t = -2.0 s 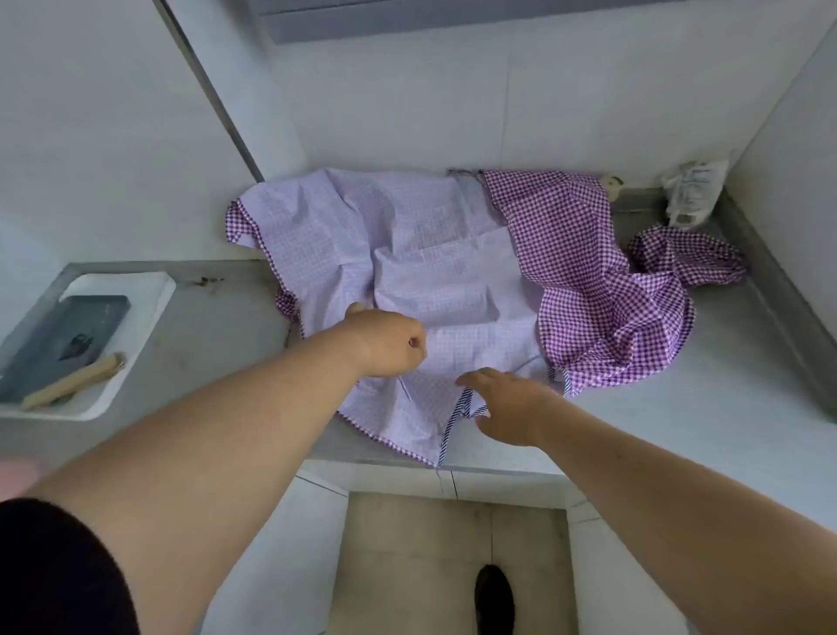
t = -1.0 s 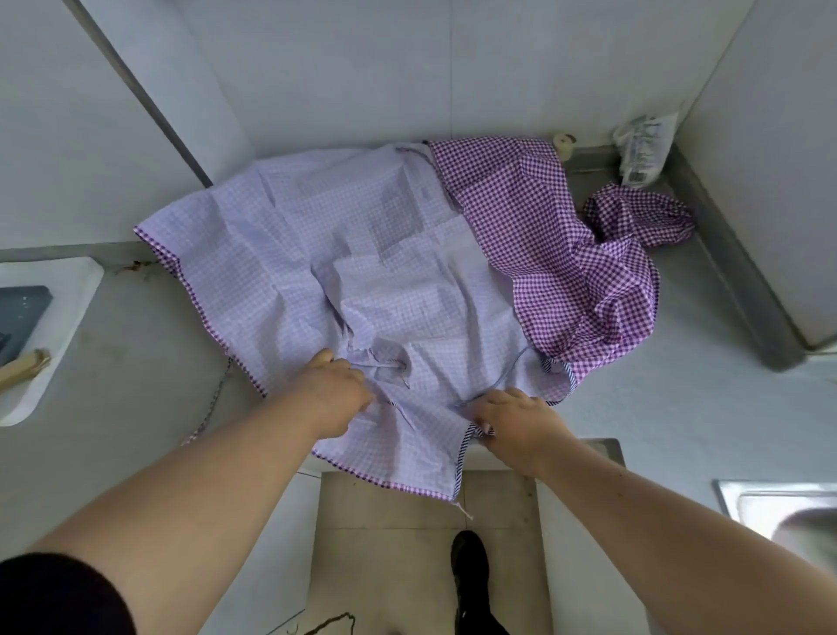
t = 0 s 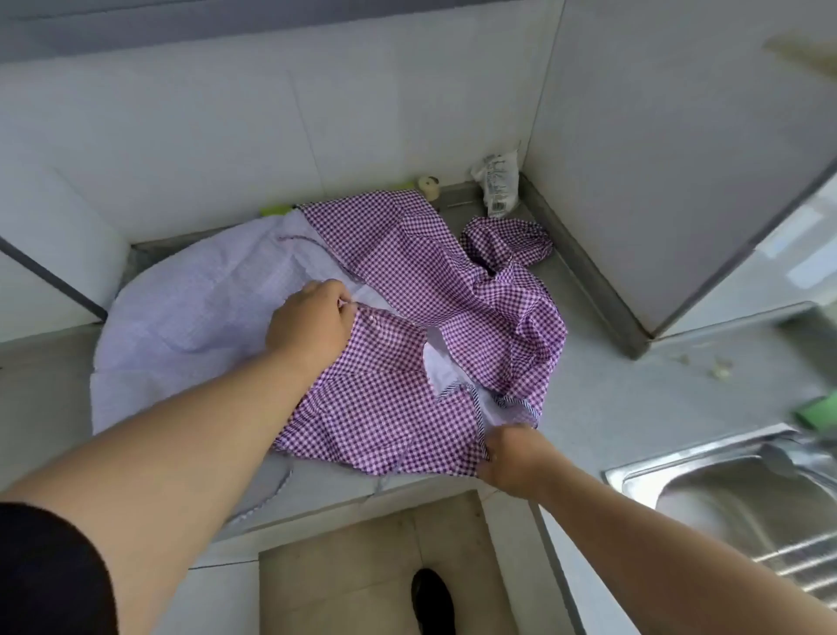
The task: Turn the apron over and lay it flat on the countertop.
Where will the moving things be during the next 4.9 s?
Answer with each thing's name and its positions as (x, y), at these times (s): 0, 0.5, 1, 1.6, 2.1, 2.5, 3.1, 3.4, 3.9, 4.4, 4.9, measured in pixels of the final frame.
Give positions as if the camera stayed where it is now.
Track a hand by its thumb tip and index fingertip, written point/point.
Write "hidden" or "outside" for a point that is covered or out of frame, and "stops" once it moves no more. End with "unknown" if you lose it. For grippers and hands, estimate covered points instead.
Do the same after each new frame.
purple checkered apron: (360, 334) (388, 335) (381, 355) (274, 417) (165, 456) outside outside outside outside outside outside
left hand: (351, 303)/(345, 300) (389, 369)/(377, 339) (391, 331)/(394, 304) (405, 271)/(408, 267) (158, 88)/(207, 58) outside unknown
right hand: (476, 460)/(478, 393) (533, 405)/(547, 423) (560, 348)/(547, 315) (381, 258)/(350, 275) (232, 47)/outside outside outside unknown

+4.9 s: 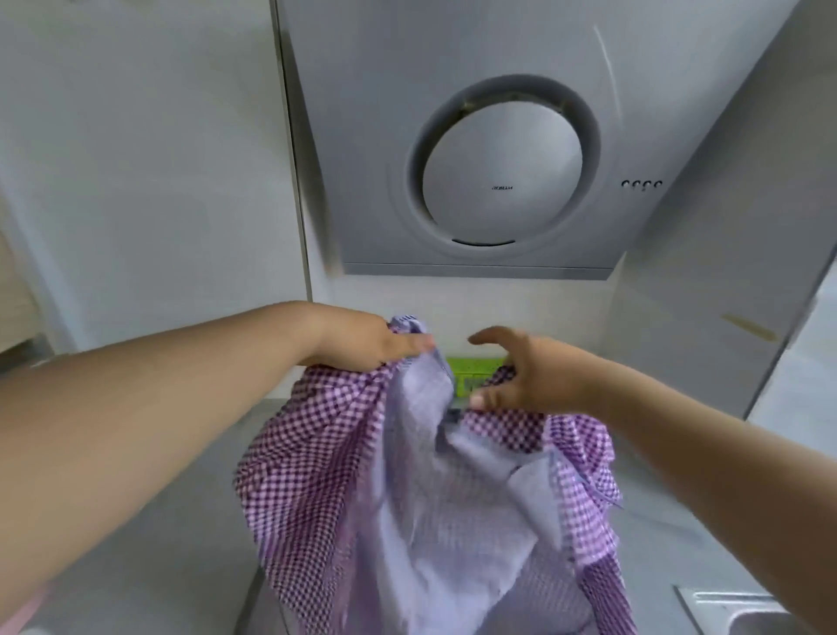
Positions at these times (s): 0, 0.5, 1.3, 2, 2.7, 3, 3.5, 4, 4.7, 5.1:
purple checkered apron: (432, 504) (462, 523) (499, 515) (450, 524) (439, 554) (434, 581) outside outside (517, 555) (459, 501)
left hand: (443, 335)/(395, 358) (471, 427)/(467, 399) (470, 384)/(447, 393) (439, 380)/(451, 383) (407, 472)/(402, 434) (372, 444)/(357, 464) (375, 535)/(361, 548) (409, 572)/(408, 597) (426, 405)/(406, 448) (392, 380)/(373, 416)
right hand: (464, 405)/(469, 343) (486, 363)/(488, 375) (557, 351)/(569, 378) (538, 493)/(534, 489) (502, 476)/(509, 479) (537, 503)/(531, 515) (550, 578)/(548, 578) (576, 634)/outside (590, 419)/(604, 460) (537, 398)/(553, 425)

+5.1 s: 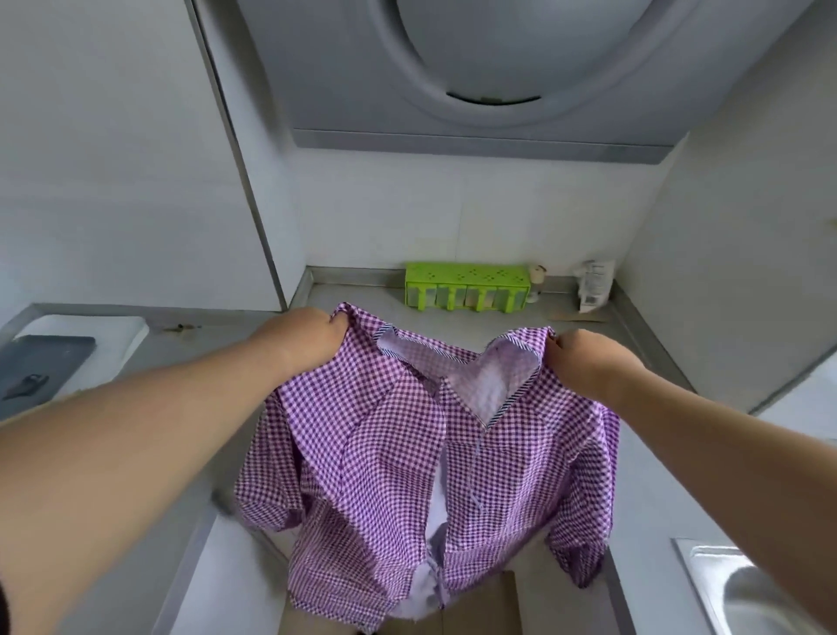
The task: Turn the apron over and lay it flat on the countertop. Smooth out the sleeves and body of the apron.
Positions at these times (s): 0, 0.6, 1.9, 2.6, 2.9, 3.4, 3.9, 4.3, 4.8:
purple checkered apron: (432, 465) (412, 421) (437, 409) (418, 406) (412, 406) (398, 403) stops
left hand: (348, 307)/(324, 353) (352, 294)/(333, 332) (393, 394)/(392, 366) (327, 381)/(307, 378) (305, 425)/(308, 419) (230, 349)/(238, 331) (306, 409)/(293, 399) (325, 409)/(314, 406) (342, 420)/(326, 425)
right hand: (547, 335)/(563, 370) (514, 317)/(519, 335) (477, 324)/(486, 312) (401, 414)/(406, 365) (401, 416)/(405, 364) (402, 417)/(404, 364) (406, 399)/(411, 353) (390, 414)/(397, 365) (405, 424)/(439, 399)

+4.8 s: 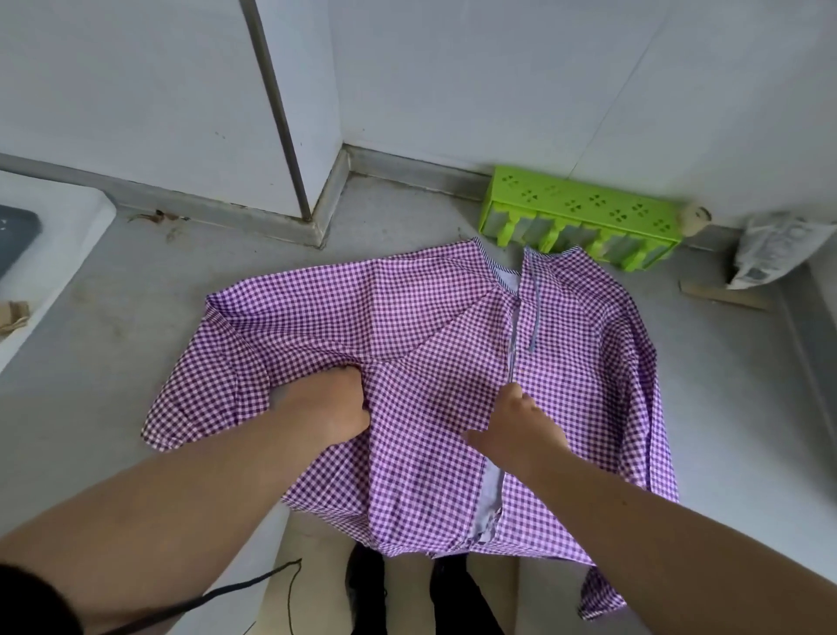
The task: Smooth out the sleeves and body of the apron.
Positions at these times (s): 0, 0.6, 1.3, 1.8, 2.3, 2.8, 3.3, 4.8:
left hand: (377, 412)/(352, 405) (343, 409)/(346, 417) (356, 381)/(363, 346) (358, 393)/(364, 344) (366, 397)/(346, 349) (361, 389)/(354, 357) (359, 403)/(339, 332) (350, 408)/(335, 421)
right hand: (462, 430)/(513, 397) (465, 507)/(486, 434) (459, 453)/(509, 424) (464, 475)/(477, 482) (494, 480)/(496, 469) (494, 420)/(497, 392) (471, 405)/(499, 341) (432, 427)/(433, 343)

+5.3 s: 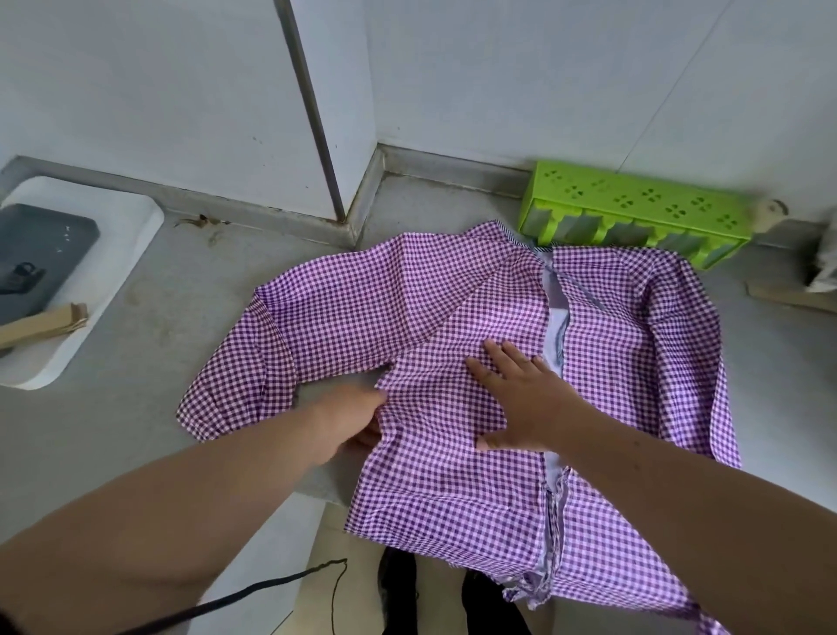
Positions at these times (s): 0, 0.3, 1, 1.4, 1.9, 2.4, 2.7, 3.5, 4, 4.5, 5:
purple checkered apron: (510, 399) (510, 401) (514, 396) (517, 398) (512, 397) (503, 397) (503, 394) (502, 377) (501, 377) (501, 375) (511, 392)
left hand: (389, 397)/(390, 401) (395, 410)/(406, 347) (389, 446)/(413, 338) (448, 443)/(452, 350) (428, 476)/(473, 371) (455, 437)/(472, 357) (476, 400)/(490, 317) (497, 411)/(501, 315) (478, 421)/(504, 328) (534, 390)/(529, 310) (548, 404)/(546, 318)
right hand: (473, 439)/(470, 350) (479, 438)/(471, 373) (537, 546)/(523, 532) (551, 564)/(546, 536) (558, 544)/(551, 540) (544, 457)/(558, 386) (572, 431)/(553, 392) (545, 355)/(543, 355) (528, 268)/(529, 273) (567, 297)/(564, 260) (703, 430)/(700, 436)

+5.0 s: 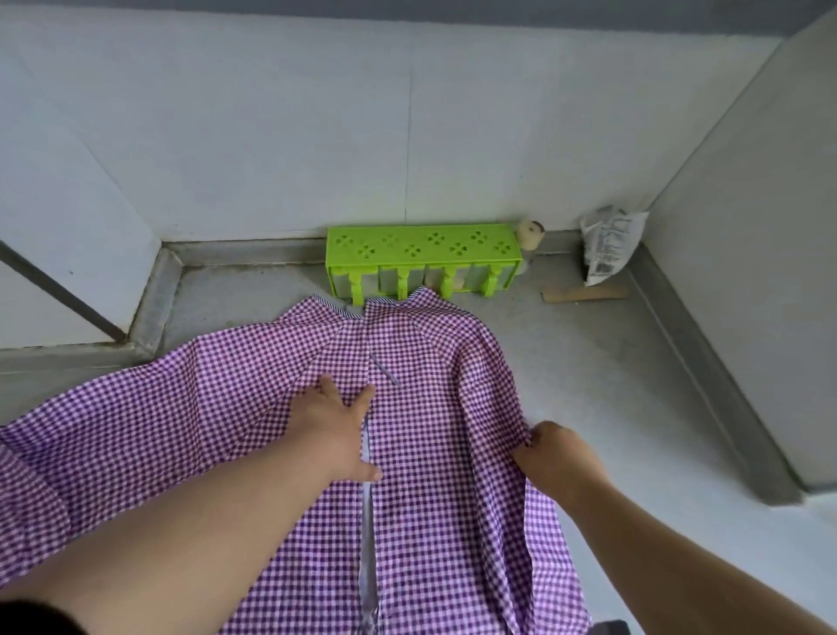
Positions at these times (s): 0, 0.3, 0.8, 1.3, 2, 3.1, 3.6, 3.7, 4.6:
purple checkered apron: (347, 471) (359, 468) (379, 470) (391, 453) (393, 448) (388, 442) (384, 443) (389, 442) (388, 458)
left hand: (387, 471)/(372, 379) (391, 465)/(415, 399) (485, 440)/(490, 379) (499, 452)/(483, 375) (513, 460)/(516, 379) (502, 450)/(492, 367) (454, 445)/(448, 367) (440, 448)/(433, 369) (379, 423)/(355, 352)
right hand: (523, 449)/(526, 453) (568, 413)/(549, 408) (537, 405)/(534, 392) (681, 338)/(664, 310) (670, 463)/(663, 438) (583, 443)/(633, 390) (506, 426)/(532, 343) (515, 424)/(545, 340) (407, 511)/(395, 509)

